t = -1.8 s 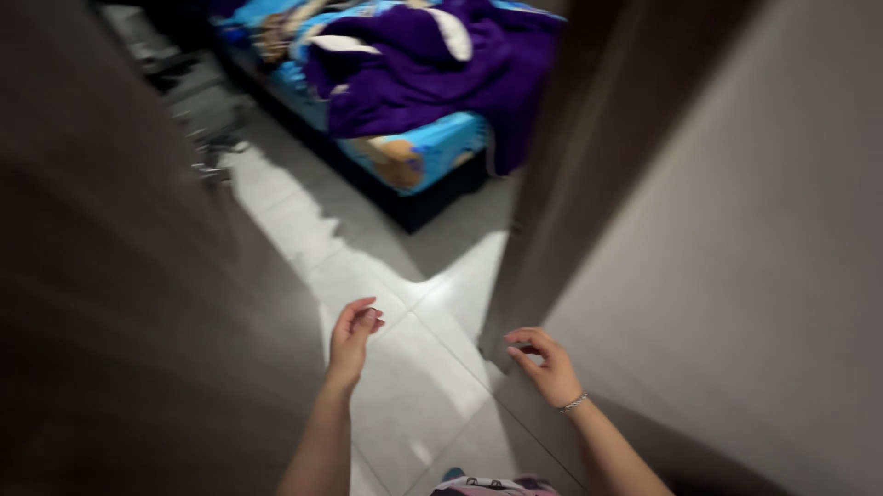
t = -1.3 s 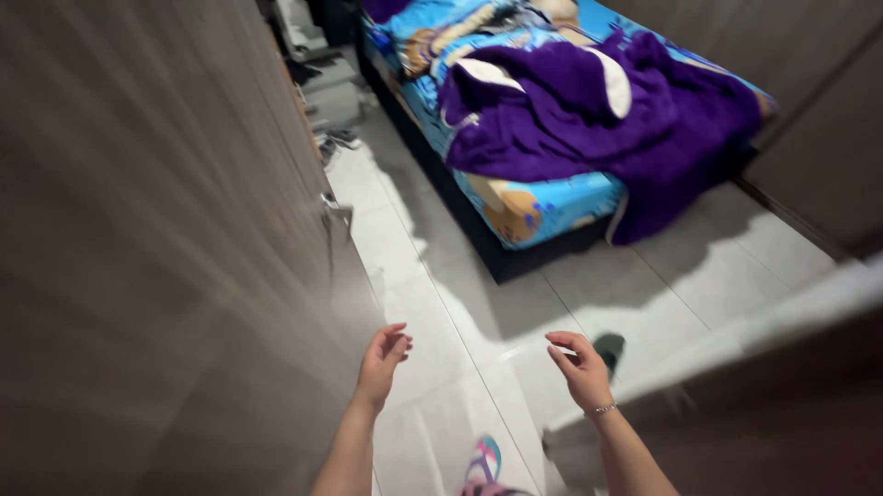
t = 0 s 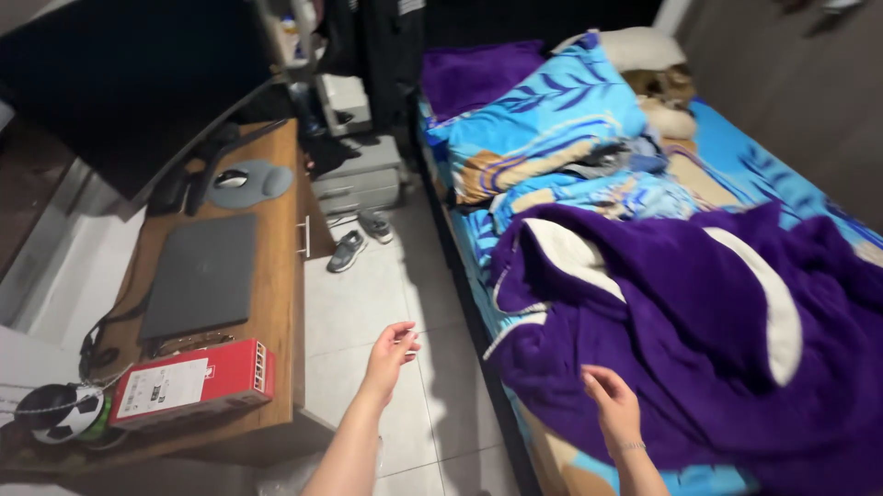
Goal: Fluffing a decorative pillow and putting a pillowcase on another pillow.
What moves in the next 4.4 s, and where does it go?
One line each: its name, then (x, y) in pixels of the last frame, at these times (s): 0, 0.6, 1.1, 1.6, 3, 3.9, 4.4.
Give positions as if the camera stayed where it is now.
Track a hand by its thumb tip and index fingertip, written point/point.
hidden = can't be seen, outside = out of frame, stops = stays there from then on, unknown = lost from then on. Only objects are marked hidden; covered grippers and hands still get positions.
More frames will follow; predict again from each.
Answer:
pillow in blue patterned pillowcase: (541, 127) (541, 127) (541, 127) (541, 127) (581, 169) (594, 160) (605, 214)
left hand: (409, 336)/(413, 326) (372, 203)/(376, 199) (431, 132)/(435, 134) (483, 96)/(486, 99) (556, 166)/(551, 180) (562, 147)/(593, 122) (599, 172)/(609, 167)
right hand: (587, 376)/(584, 367) (496, 202)/(494, 199) (515, 144)/(515, 142) (555, 145)/(564, 145) (616, 161)/(623, 160) (564, 195)/(581, 185) (559, 291)/(583, 288)

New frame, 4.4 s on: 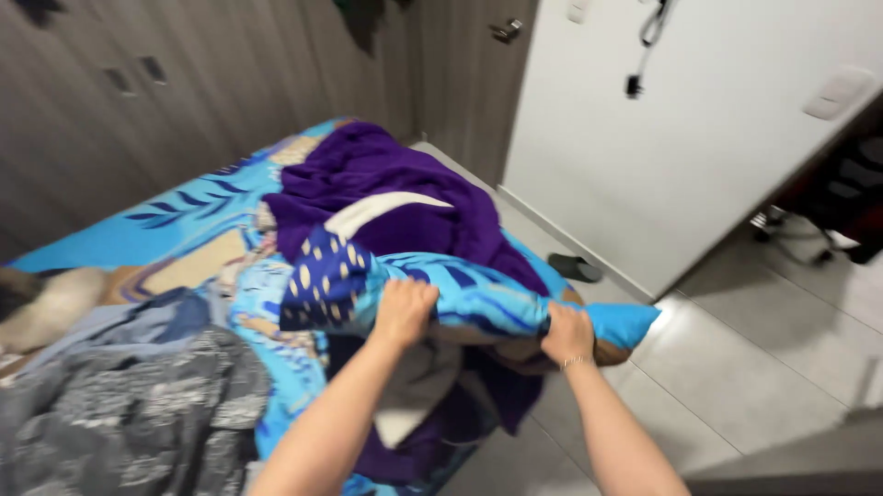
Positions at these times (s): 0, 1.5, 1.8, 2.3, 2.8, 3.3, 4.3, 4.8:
pillow in blue patterned pillowcase: (462, 303) (824, 233) (868, 184) (785, 258) (783, 227) (798, 229) (802, 243) (807, 253)
left hand: (429, 313)/(430, 300) (760, 213)/(766, 204) (796, 160)/(807, 150) (726, 210)/(730, 210) (708, 207)/(717, 204) (725, 190)/(719, 182) (694, 219)/(693, 222) (619, 199)/(607, 196)
right hand: (553, 334)/(548, 310) (881, 269)/outside outside (863, 264)/(863, 254) (829, 271)/(831, 261) (844, 265)/(849, 263) (864, 258)/(870, 259) (875, 271)/(880, 273)

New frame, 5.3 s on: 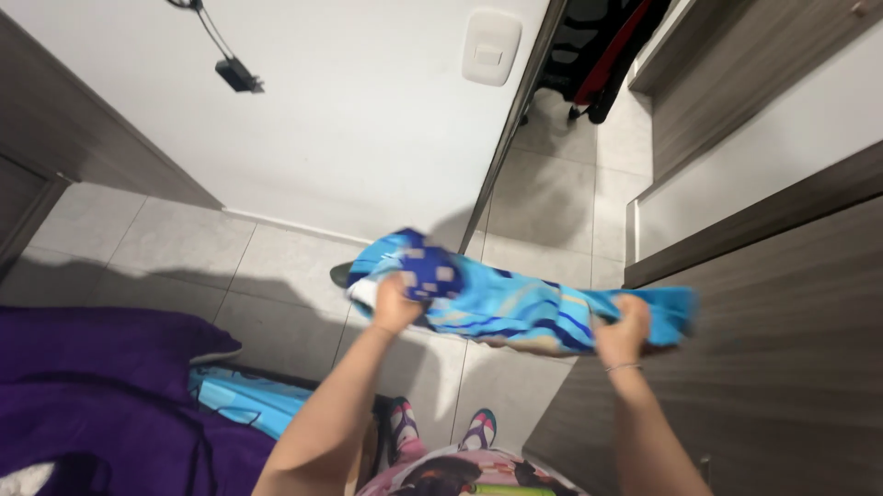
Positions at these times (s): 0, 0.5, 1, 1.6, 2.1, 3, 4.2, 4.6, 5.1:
pillow in blue patterned pillowcase: (510, 306) (437, 327) (497, 341) (487, 327) (461, 333) (496, 328) (509, 340) (536, 311) (545, 305)
left hand: (435, 304)/(429, 283) (448, 356)/(435, 285) (440, 377)/(428, 338) (441, 316)/(432, 311) (421, 329)/(399, 324) (398, 285)/(377, 294) (446, 322)/(445, 287) (479, 248)/(487, 238) (483, 282)/(487, 281)
right hand: (588, 318)/(610, 298) (524, 305)/(526, 288) (588, 307)/(582, 296) (624, 313)/(607, 308) (552, 315)/(552, 315) (627, 311)/(625, 305) (572, 315)/(573, 314) (615, 294)/(626, 270) (624, 328)/(613, 308)

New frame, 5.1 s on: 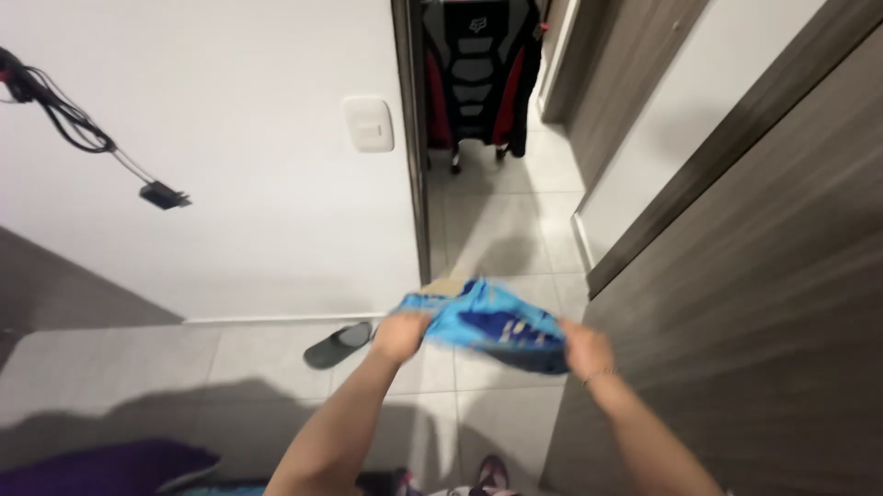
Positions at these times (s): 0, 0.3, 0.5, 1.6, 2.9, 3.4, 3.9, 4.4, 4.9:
pillow in blue patterned pillowcase: (490, 328) (482, 407) (481, 395) (476, 402) (478, 361) (460, 272) (470, 273) (381, 348) (427, 340)
left hand: (424, 321)/(430, 319) (420, 341)/(425, 335) (418, 364)/(417, 344) (412, 344)/(417, 339) (459, 331)/(469, 318) (330, 346)/(284, 321) (298, 311)/(289, 294) (428, 321)/(421, 307) (371, 365)/(349, 331)
right hand: (569, 329)/(554, 313) (558, 361)/(551, 349) (543, 377)/(543, 365) (558, 349)/(550, 345) (510, 343)/(512, 286) (502, 266)/(496, 232) (635, 243)/(629, 230) (449, 354)/(428, 286) (463, 314)/(470, 308)

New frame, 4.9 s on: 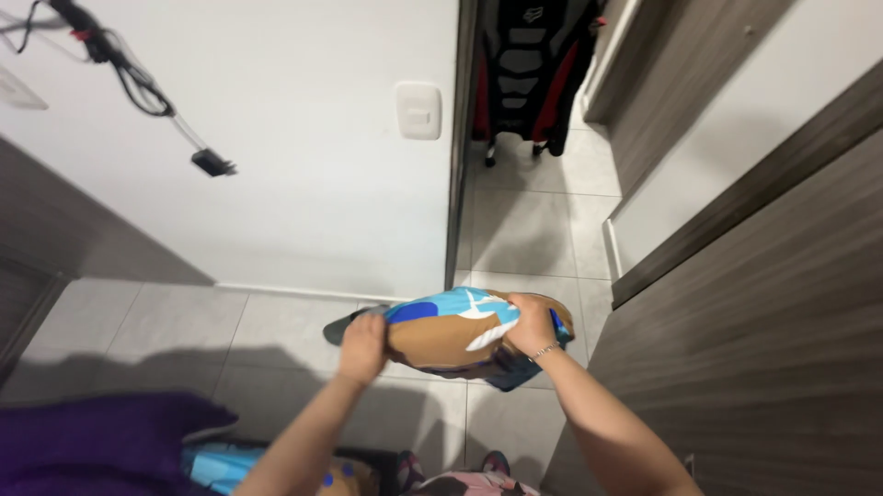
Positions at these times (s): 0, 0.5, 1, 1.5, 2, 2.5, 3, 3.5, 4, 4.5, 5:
pillow in blue patterned pillowcase: (459, 336) (561, 282) (511, 361) (496, 337) (553, 233) (584, 175) (632, 22) outside outside outside outside
left hand: (401, 355)/(385, 319) (504, 250)/(496, 231) (474, 290)/(475, 279) (444, 318)/(448, 303) (560, 241)/(561, 193) (598, 134)/(593, 123) (604, 10)/(600, 1) outside outside outside (505, 13)/(493, 10)
right hand: (498, 315)/(505, 309) (625, 265)/(632, 258) (587, 302)/(592, 303) (562, 328)/(557, 322) (606, 222)/(610, 218) (667, 155)/(690, 131) (658, 128)/(676, 131) (704, 99)/(703, 98) outside (634, 3)/(635, 19) (617, 12)/(625, 15)

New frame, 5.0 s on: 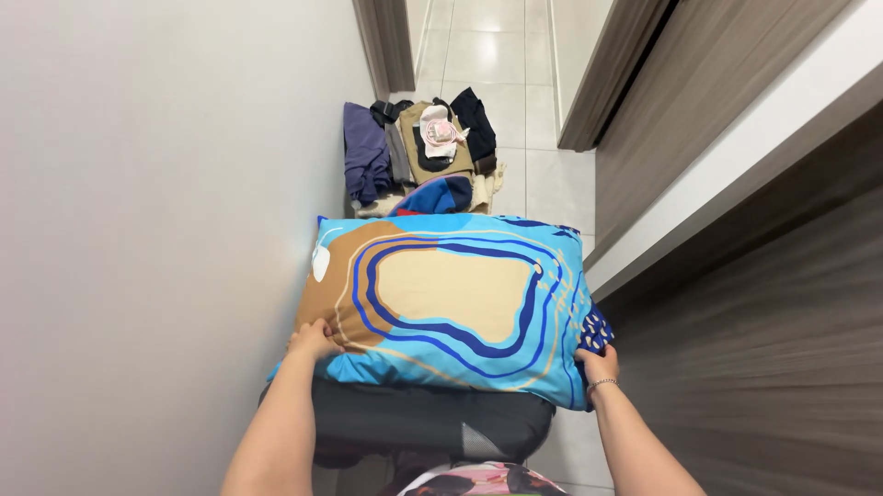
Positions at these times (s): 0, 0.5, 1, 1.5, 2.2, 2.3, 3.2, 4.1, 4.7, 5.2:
pillow in blue patterned pillowcase: (448, 303) (435, 305) (430, 307) (430, 308) (429, 305) (430, 303) (444, 300) (462, 307) (464, 307) (461, 318)
left hand: (345, 352)/(328, 333) (348, 358)/(330, 329) (343, 350)/(331, 328) (345, 350)/(332, 327) (391, 311)/(386, 284) (404, 323)/(403, 288) (463, 327)/(460, 279) (467, 352)/(473, 290) (471, 351)/(468, 295) (388, 406)/(387, 389)
right hand: (574, 352)/(593, 339) (487, 334)/(505, 297) (485, 332)/(517, 303) (482, 340)/(468, 308) (472, 298)/(490, 270) (480, 296)/(503, 272) (553, 296)/(566, 283) (493, 328)/(498, 303) (650, 402)/(664, 401) (551, 356)/(550, 346)

